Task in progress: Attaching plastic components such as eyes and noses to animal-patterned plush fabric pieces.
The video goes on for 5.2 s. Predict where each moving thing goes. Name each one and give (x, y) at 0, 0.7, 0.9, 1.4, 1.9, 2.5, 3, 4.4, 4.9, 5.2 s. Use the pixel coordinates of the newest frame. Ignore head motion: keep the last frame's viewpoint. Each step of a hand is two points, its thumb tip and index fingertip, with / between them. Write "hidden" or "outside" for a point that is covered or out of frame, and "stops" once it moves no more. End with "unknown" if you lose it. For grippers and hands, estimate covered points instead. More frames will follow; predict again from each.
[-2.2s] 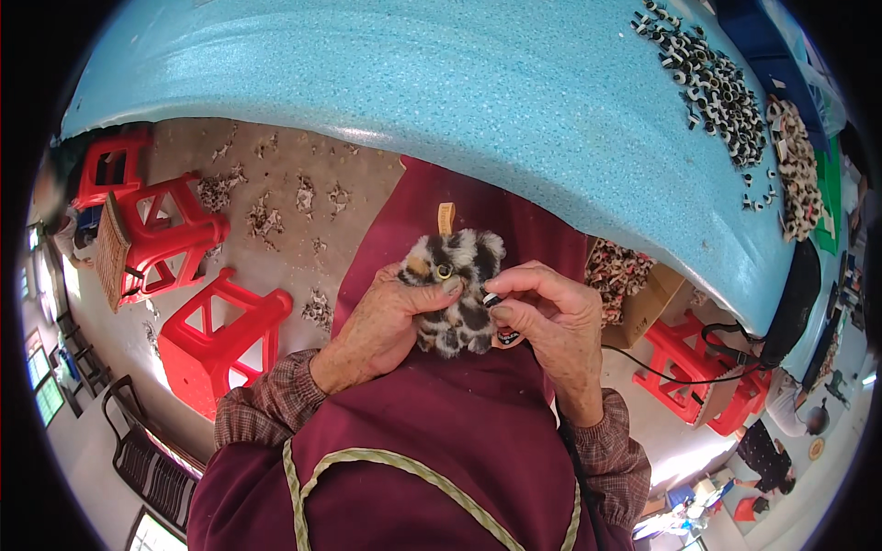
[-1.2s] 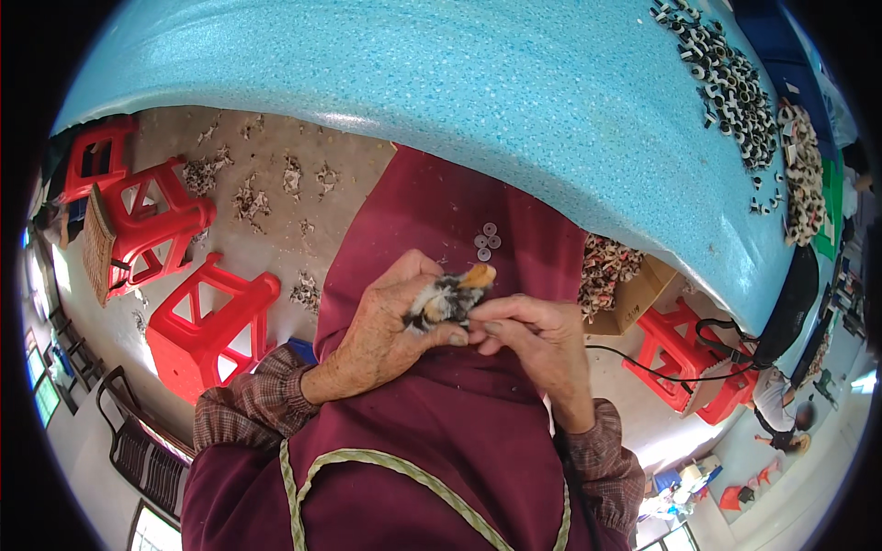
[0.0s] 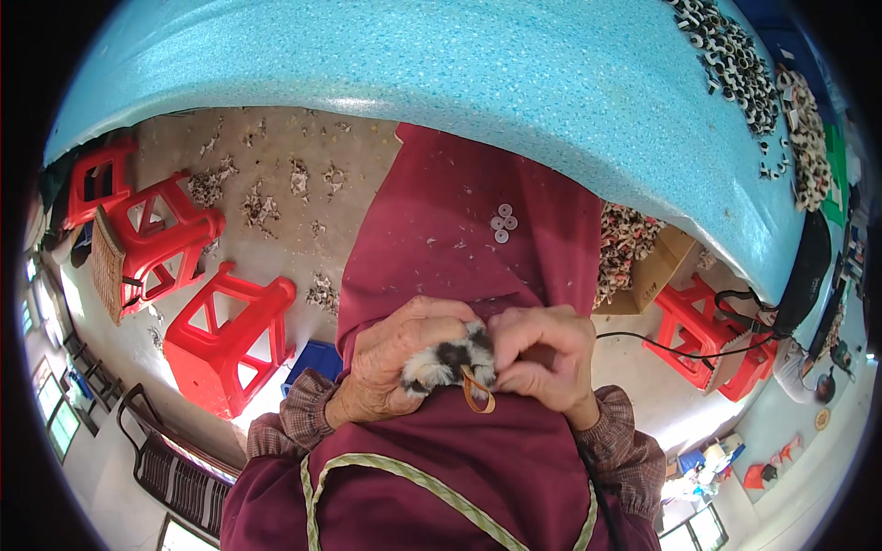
leopard-print plush piece with tan loop: (452, 362) (449, 371) (444, 390) (428, 386) (453, 359) (439, 357) (442, 358) (444, 346) (441, 330) (447, 326)
clear plastic washer: (502, 236) (502, 236) (502, 236) (502, 236) (502, 236) (502, 236) (505, 229) (468, 307) (468, 304) (472, 295)
left hand: (452, 367)/(467, 329) (464, 373)/(470, 334) (446, 384)/(452, 365) (432, 398)/(435, 355) (438, 341)/(464, 334) (434, 344)/(448, 335) (437, 350)/(448, 340) (438, 334)/(454, 321) (431, 321)/(452, 284) (443, 318)/(458, 280)
right hand: (488, 366)/(498, 355) (477, 347)/(491, 346) (465, 366)/(483, 369) (463, 373)/(478, 374) (513, 272)/(515, 268) (514, 244)/(520, 234) (505, 230)/(509, 221) (467, 303)/(456, 301) (469, 302)/(458, 297) (472, 306)/(477, 298)

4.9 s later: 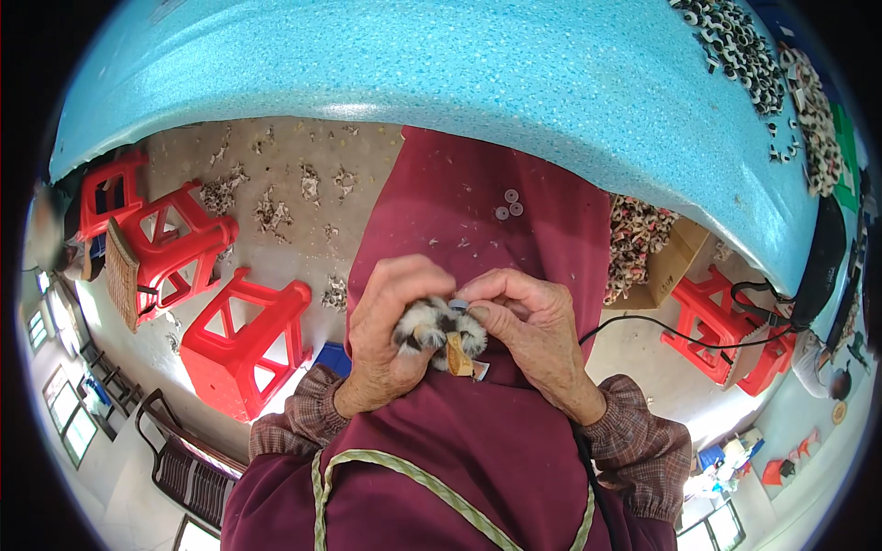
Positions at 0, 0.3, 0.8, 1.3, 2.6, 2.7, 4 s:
leopard-print plush piece with tan loop: (441, 331) (446, 327) (450, 332) (455, 309) (481, 329) (483, 330) (471, 313)
left hand: (431, 322)/(449, 284) (442, 319)/(455, 280) (467, 334)/(461, 290) (465, 301)/(469, 277) (462, 299)/(487, 286) (462, 300)/(488, 288) (451, 270)/(482, 281)
right hand: (468, 302)/(458, 297) (471, 306)/(477, 298) (461, 335)/(480, 320) (487, 287)/(500, 273) (510, 282)/(510, 278) (510, 281)/(511, 279) (503, 261)/(503, 251)

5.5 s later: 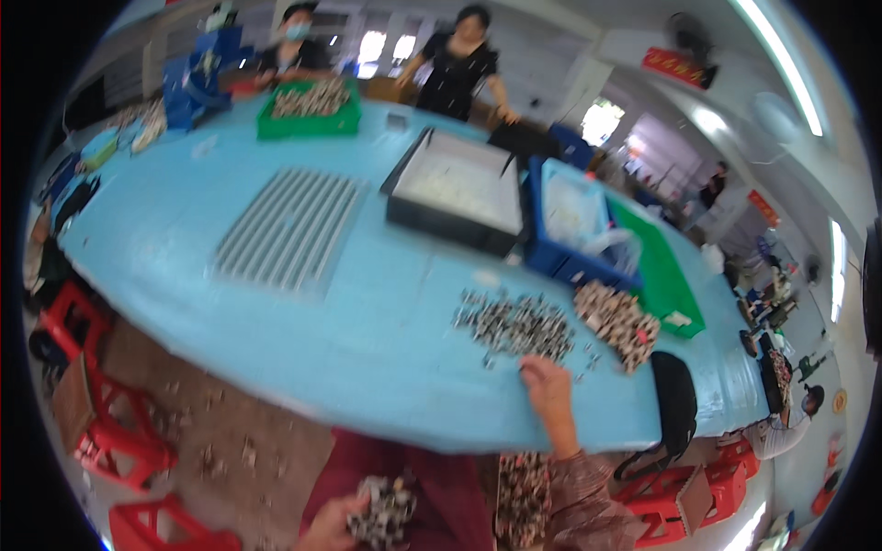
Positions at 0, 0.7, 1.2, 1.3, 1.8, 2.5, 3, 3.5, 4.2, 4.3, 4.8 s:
leopard-print plush piece with tan loop: (382, 512) (370, 520) (373, 522) (375, 521) (387, 533) (390, 547) (388, 546) outside (380, 546) stops
clear plastic washer: (411, 475) (411, 475) (411, 475) (411, 475) (411, 475) (410, 477) (390, 508) (378, 539) hidden hidden hidden
left hand: (361, 492)/(384, 492) (355, 498)/(378, 499) (370, 512)/(379, 506) (379, 525)/(378, 509) (383, 541)/(382, 522) (378, 547)/(383, 538) outside/(382, 545) outside/(383, 546) (374, 545)/(379, 524) (376, 545)/(380, 526) (387, 549)/(386, 530)
right hand: (521, 374)/(520, 363) (393, 518)/(385, 495) (392, 518)/(387, 498) (392, 518)/(387, 502) (401, 528)/(395, 513) (413, 488)/(408, 481) (393, 509)/(387, 501) (385, 541)/(374, 534) (393, 543)/(392, 536) outside/(391, 541) (392, 550)/(394, 543)

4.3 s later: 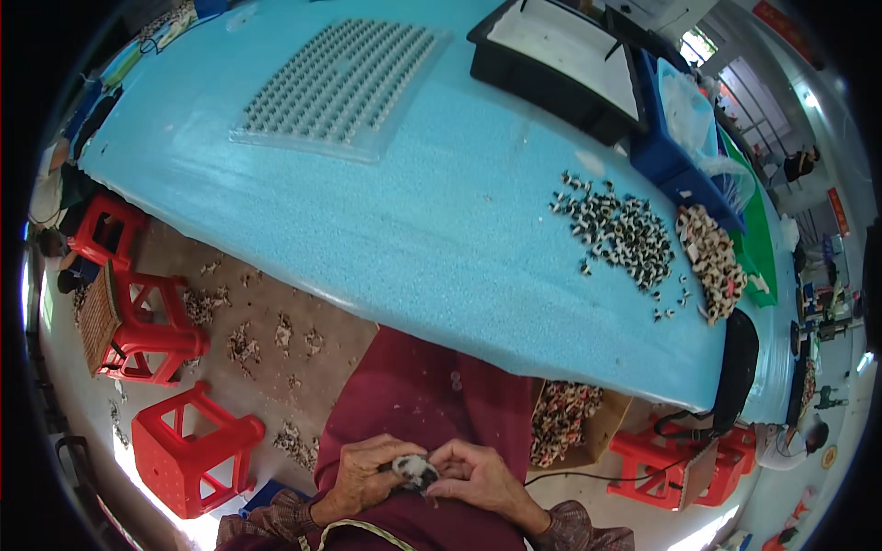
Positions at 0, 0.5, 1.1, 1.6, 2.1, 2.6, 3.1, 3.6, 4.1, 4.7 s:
leopard-print plush piece with tan loop: (415, 472) (421, 469) (428, 449) (435, 456) (427, 483) (423, 493) (425, 486) (429, 464) (315, 205) (321, 212)
left hand: (410, 470)/(419, 450) (420, 475)/(423, 452) (417, 444)/(421, 424) (430, 460)/(440, 441) (427, 483)/(427, 460) (408, 480)/(425, 464) (422, 483)/(428, 462) (421, 458)/(441, 451) (342, 250)/(315, 226) (339, 236)/(319, 213)
right hand: (429, 483)/(428, 469) (426, 478)/(429, 468) (453, 436)/(448, 423) (456, 431)/(461, 417) (420, 506)/(438, 469) (431, 505)/(441, 480) (444, 497)/(449, 489) (446, 439)/(446, 428) (615, 80)/(613, 74) (504, 70)/(502, 55)

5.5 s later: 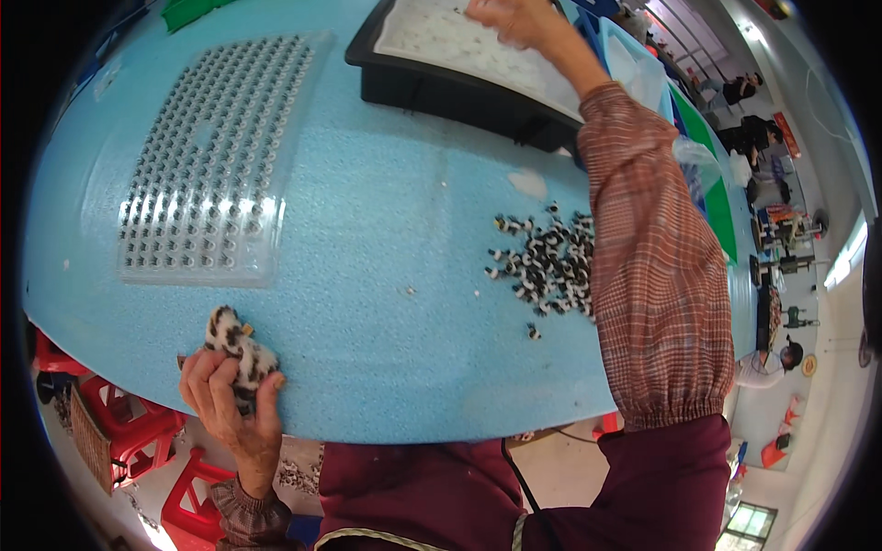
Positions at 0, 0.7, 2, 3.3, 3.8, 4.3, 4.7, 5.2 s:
leopard-print plush piece with pink patch: hidden hidden (669, 256) (501, 466) (464, 471) (425, 476) (424, 481) (422, 486)
handful of clear plastic washers: (478, 11) (425, 444) hidden (427, 435) stops
left hand: (266, 376)/(234, 363) (310, 422)/(268, 426) (437, 432)/(445, 430) (475, 468)/(489, 443) (478, 491)/(469, 445) (434, 489)/(412, 450) (436, 510)/(416, 456) (425, 500)/(401, 454)
right hand: (467, 23)/(469, 22) (419, 456)/(415, 453) (650, 272)/(661, 264) (533, 446)/(519, 426) (486, 465)/(491, 444) (457, 480)/(463, 469) (442, 472)/(443, 465) (447, 482)/(442, 460)

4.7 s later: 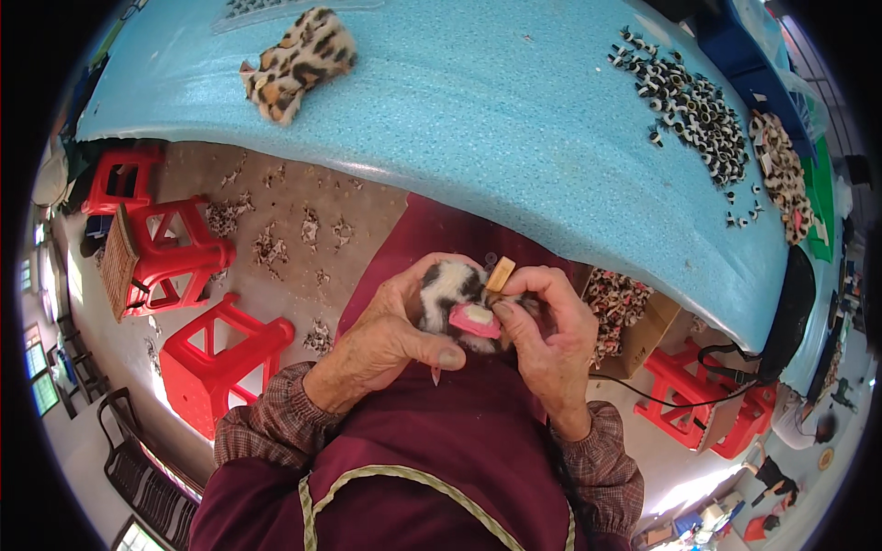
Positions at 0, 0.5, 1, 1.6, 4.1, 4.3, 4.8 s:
leopard-print plush piece with pink patch: (469, 306) (462, 313) (454, 306) (457, 325) (437, 341) (436, 347) (444, 351)
left hand: (468, 352)/(470, 267) (458, 333)/(452, 263) (463, 323)/(446, 268) (466, 346)/(455, 287) (447, 338)/(446, 317) (441, 340)/(443, 323) (442, 330)/(446, 332)
right hand: (497, 305)/(502, 292) (500, 314)/(502, 289) (490, 312)/(503, 291) (495, 314)/(494, 327) (458, 346)/(466, 327) (441, 358)/(449, 324) (447, 349)/(462, 330)

